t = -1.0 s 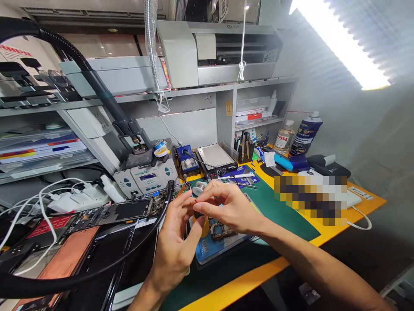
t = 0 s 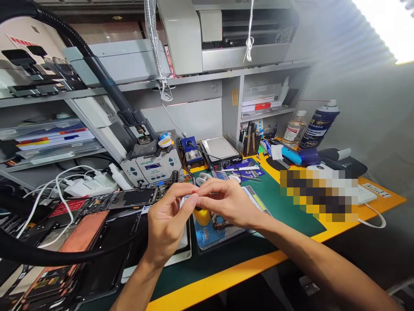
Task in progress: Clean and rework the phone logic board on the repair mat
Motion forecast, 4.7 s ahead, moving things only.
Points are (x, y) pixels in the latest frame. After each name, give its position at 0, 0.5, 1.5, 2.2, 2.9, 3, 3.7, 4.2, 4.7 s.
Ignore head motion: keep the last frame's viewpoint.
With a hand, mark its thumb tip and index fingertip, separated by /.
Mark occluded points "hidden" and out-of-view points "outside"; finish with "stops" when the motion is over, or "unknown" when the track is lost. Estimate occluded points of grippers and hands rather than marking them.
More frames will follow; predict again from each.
left hand: (195, 195)/(199, 193) (194, 196)/(197, 194) (188, 198)/(196, 201) (186, 200)/(192, 202) (184, 201)/(189, 204) (184, 201)/(189, 202) (187, 202)/(192, 204) (195, 203)/(198, 202) (196, 204)/(200, 203)

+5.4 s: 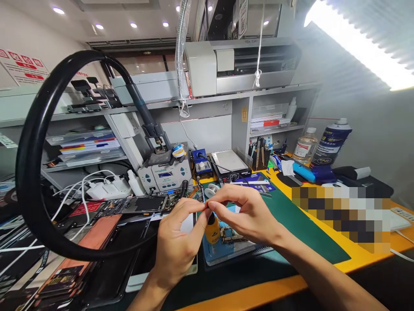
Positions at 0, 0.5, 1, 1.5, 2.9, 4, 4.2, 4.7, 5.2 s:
right hand: (212, 205)/(207, 213) (212, 204)/(209, 215) (213, 205)/(211, 215) (211, 204)/(208, 211) (208, 207)/(206, 202) (212, 206)/(208, 211) (212, 206)/(208, 213) (214, 207)/(210, 214) (214, 207)/(209, 205)

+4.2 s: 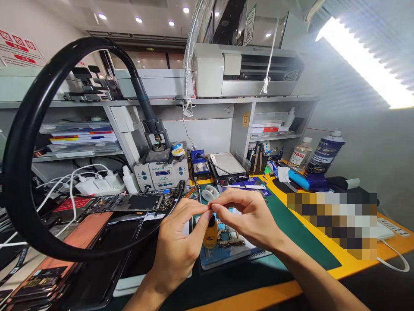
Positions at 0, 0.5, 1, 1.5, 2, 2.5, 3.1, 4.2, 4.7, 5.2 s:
left hand: (208, 212)/(215, 213) (209, 213)/(216, 214) (208, 214)/(214, 211) (208, 211)/(211, 212) (208, 211)/(207, 205) (202, 212)/(206, 211) (201, 212)/(207, 213) (199, 213)/(206, 214) (200, 214)/(207, 211) (198, 213)/(204, 215)
right hand: (213, 208)/(209, 215) (215, 209)/(211, 215) (215, 209)/(209, 206) (210, 223)/(202, 220) (205, 230)/(205, 223) (201, 228)/(208, 223) (202, 228)/(210, 223) (200, 229)/(209, 222) (210, 213)/(209, 213) (209, 209)/(207, 214)

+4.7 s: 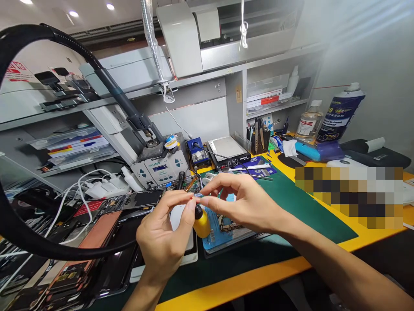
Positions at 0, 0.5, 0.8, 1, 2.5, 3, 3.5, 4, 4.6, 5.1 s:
right hand: (198, 203)/(200, 202) (195, 200)/(195, 205) (195, 199)/(195, 206) (196, 200)/(195, 206) (199, 229)/(202, 218) (193, 231)/(203, 227) (193, 233)/(211, 222) (194, 224)/(212, 215) (201, 216)/(199, 213) (200, 217)/(200, 213)

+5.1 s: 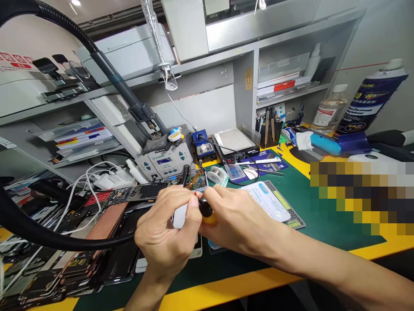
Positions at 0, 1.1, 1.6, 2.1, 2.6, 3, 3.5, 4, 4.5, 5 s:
tiny phone component: (197, 194) (201, 190) (202, 188) (204, 188) (205, 187) (204, 189) (204, 187) (205, 188) (204, 189) (196, 194)
left hand: (192, 199)/(200, 200) (199, 198)/(200, 188) (201, 201)/(203, 187) (204, 200)/(211, 186) (206, 202)/(212, 189) (203, 199)/(207, 187) (205, 201)/(210, 186) (206, 205)/(210, 190) (205, 204)/(210, 191) (196, 201)/(189, 181)
right hand: (205, 212)/(205, 208) (207, 199)/(207, 199) (209, 190)/(201, 197) (210, 188)/(209, 201) (208, 189)/(211, 204) (210, 190)/(203, 196) (211, 189)/(207, 198) (211, 191)/(209, 202) (210, 190)/(210, 206) (210, 236)/(208, 208)

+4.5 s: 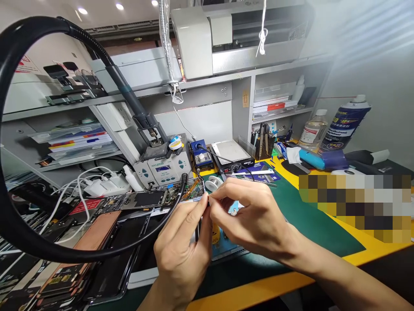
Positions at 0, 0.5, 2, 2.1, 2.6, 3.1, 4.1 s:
yellow squeeze bottle with black needle cap: (215, 232) (211, 230) (275, 195) (274, 196) (271, 193) (269, 191) (261, 205)
tiny phone component: (208, 198) (200, 203) (207, 203) (207, 204) (208, 205) (214, 212) (221, 219)
left hand: (208, 212)/(214, 200) (200, 209)/(194, 189) (207, 208)/(207, 204) (206, 209)/(207, 207) (207, 210)/(209, 211) (212, 216)/(216, 219) (217, 222)/(222, 227)
right hand: (215, 199)/(215, 214) (213, 244)/(211, 217) (271, 186)/(273, 190) (271, 187)/(272, 190) (259, 188)/(269, 189) (271, 175)/(269, 181) (263, 186)/(265, 201)

